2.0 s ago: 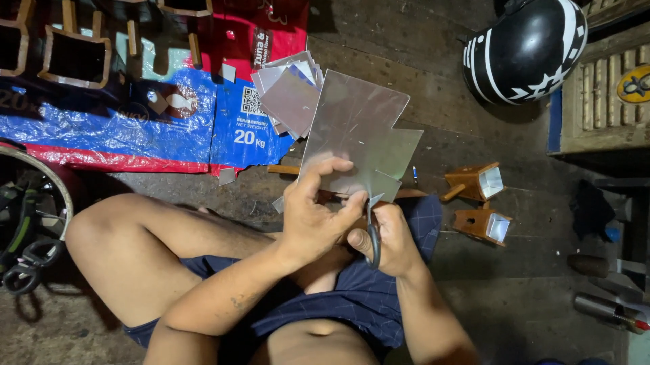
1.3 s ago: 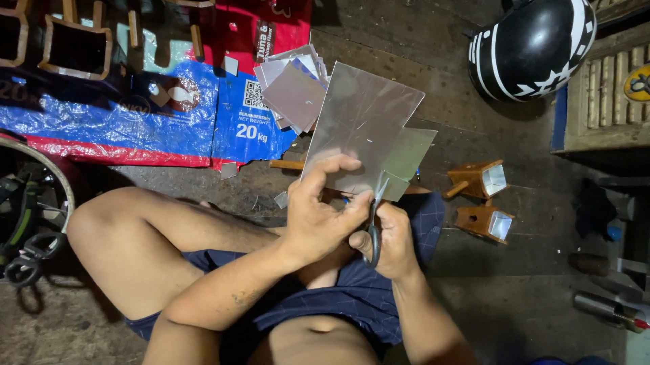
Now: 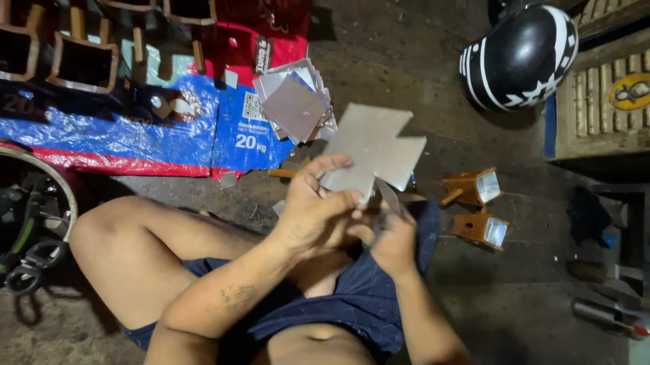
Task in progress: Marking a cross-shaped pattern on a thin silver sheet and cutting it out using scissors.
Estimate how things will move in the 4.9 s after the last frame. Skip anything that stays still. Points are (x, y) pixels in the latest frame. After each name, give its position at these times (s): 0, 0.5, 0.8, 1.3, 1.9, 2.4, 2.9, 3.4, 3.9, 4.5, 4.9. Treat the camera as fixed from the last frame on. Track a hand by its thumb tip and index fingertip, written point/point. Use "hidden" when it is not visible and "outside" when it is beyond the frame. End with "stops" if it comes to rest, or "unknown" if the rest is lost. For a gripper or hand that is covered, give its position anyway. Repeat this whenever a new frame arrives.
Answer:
thin silver sheet: (372, 150) (385, 158) (384, 164) (391, 163) (360, 136) (376, 143) stops
black-handled scissors: (383, 218) (428, 221) (435, 243) (424, 218) (410, 202) (377, 222) (368, 224) stops
left hand: (361, 196)/(348, 162) (375, 202)/(355, 160) (363, 208)/(334, 148) (358, 200)/(328, 137) (332, 163)/(310, 133) (349, 176)/(340, 154) (358, 201)/(347, 150) stops
right hand: (341, 225)/(362, 213) (387, 203)/(425, 199) (402, 207)/(448, 201) (398, 227)/(398, 195) (384, 207)/(411, 191) (350, 230)/(360, 217) (341, 241)/(348, 224) (339, 240)/(345, 222) (336, 247)/(344, 231) (338, 243)/(351, 231) (332, 241)/(346, 225)

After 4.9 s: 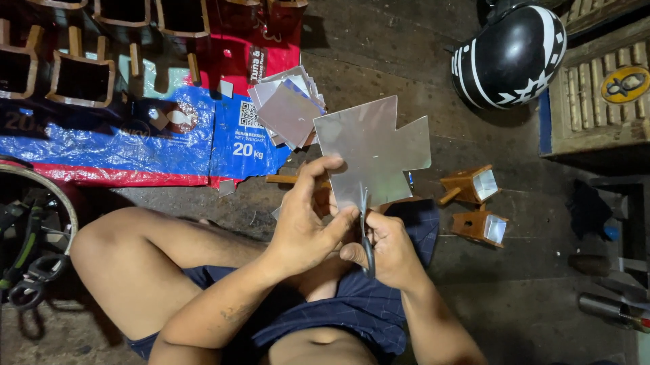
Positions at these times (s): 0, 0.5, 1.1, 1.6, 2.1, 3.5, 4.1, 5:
thin silver sheet: (368, 154) (358, 146) (361, 146) (362, 156) (333, 137) (332, 139) (330, 137) (340, 139)
black-handled scissors: (365, 233) (360, 229) (361, 227) (363, 228) (358, 237) (354, 220) (352, 216) (358, 215)
left hand: (350, 210)/(338, 162) (346, 208)/(329, 157) (350, 208)/(332, 159) (343, 187)/(337, 165) (336, 177)/(326, 152) (342, 189)/(331, 149) (338, 187)/(326, 149) (353, 200)/(338, 158)
right hand: (327, 249)/(340, 234) (330, 250)/(343, 237) (324, 245)/(341, 246) (336, 247)/(345, 241) (332, 264)/(338, 229) (324, 242)/(325, 217) (323, 244)/(328, 214) (318, 234)/(335, 221)

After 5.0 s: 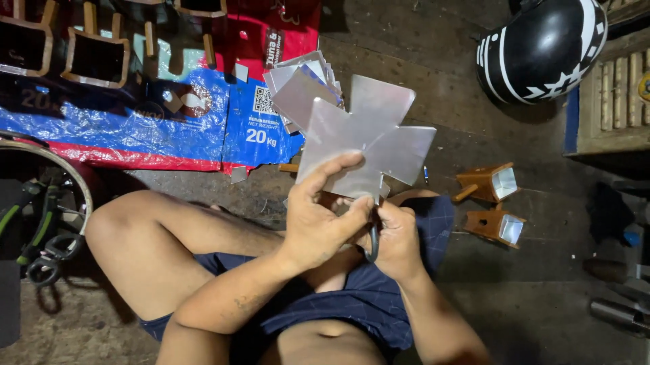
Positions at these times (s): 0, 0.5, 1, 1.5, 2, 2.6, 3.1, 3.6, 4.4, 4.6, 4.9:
thin silver sheet: (364, 140) (388, 154) (396, 157) (379, 131) (385, 136) (387, 139) (391, 138) (390, 137) (386, 133) (386, 133) (381, 130)
black-handled scissors: (376, 218) (475, 201) (476, 185) (377, 217) (373, 217) (374, 222) (375, 222) (374, 219) (373, 215) stops
left hand: (372, 204)/(360, 159) (377, 208)/(345, 147) (353, 180)/(357, 154) (356, 184)/(350, 147) (355, 190)/(355, 155) (361, 196)/(359, 156) (359, 196)/(360, 156) (359, 195)/(359, 157) stops
right hand: (334, 235)/(351, 223) (419, 186)/(464, 175) (435, 178)/(461, 169) (359, 234)/(360, 206) (345, 226)/(344, 209) (341, 232)/(338, 210) (346, 234)/(344, 218) (340, 236)/(344, 219) (340, 234)/(349, 227) (339, 233)/(348, 226) (336, 230)/(348, 228)

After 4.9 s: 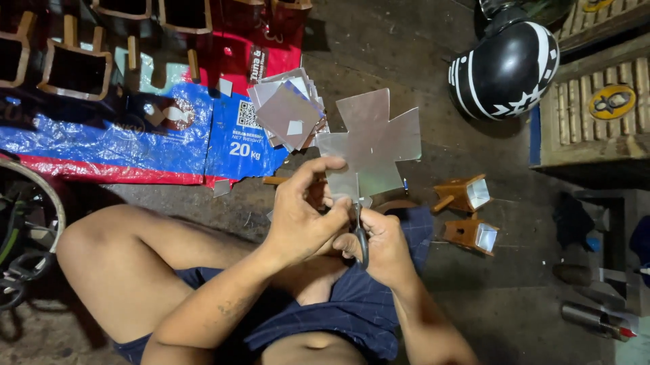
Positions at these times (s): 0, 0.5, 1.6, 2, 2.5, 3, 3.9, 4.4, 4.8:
thin silver sheet: (366, 143) (342, 147) (342, 143) (340, 143) (340, 144) (341, 140) (344, 139) (362, 163) (356, 161)
black-handled scissors: (360, 223) (349, 235) (354, 221) (354, 223) (352, 222) (351, 218) (346, 218) (418, 209) (393, 190)
left hand: (345, 203)/(343, 165) (342, 182)/(338, 159) (346, 189)/(339, 162) (341, 188)/(335, 160) (341, 189)/(337, 159) (342, 189)/(337, 157) (342, 194)/(337, 158) (354, 202)/(341, 161) (340, 197)/(332, 152)
right hand: (324, 239)/(336, 237) (320, 265)/(326, 234) (325, 236)/(315, 202) (328, 239)/(321, 208) (326, 236)/(325, 222) (328, 238)/(327, 221) (311, 227)/(325, 219) (362, 192)/(417, 186) (376, 198)/(386, 181)

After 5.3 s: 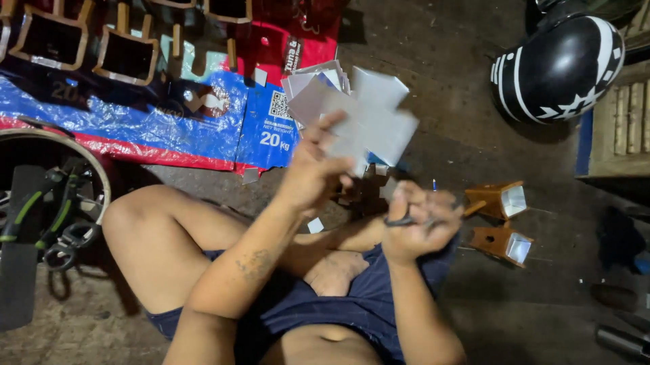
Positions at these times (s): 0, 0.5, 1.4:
thin silver sheet: (366, 119) (328, 111) (331, 123)
black-handled scissors: (421, 218) (390, 177) (388, 170)
left hand: (350, 161)/(342, 113) (304, 125)/(277, 91) (311, 146)/(288, 106)
right hand: (399, 186)/(430, 205) (378, 193)/(401, 151) (388, 178)/(393, 175)

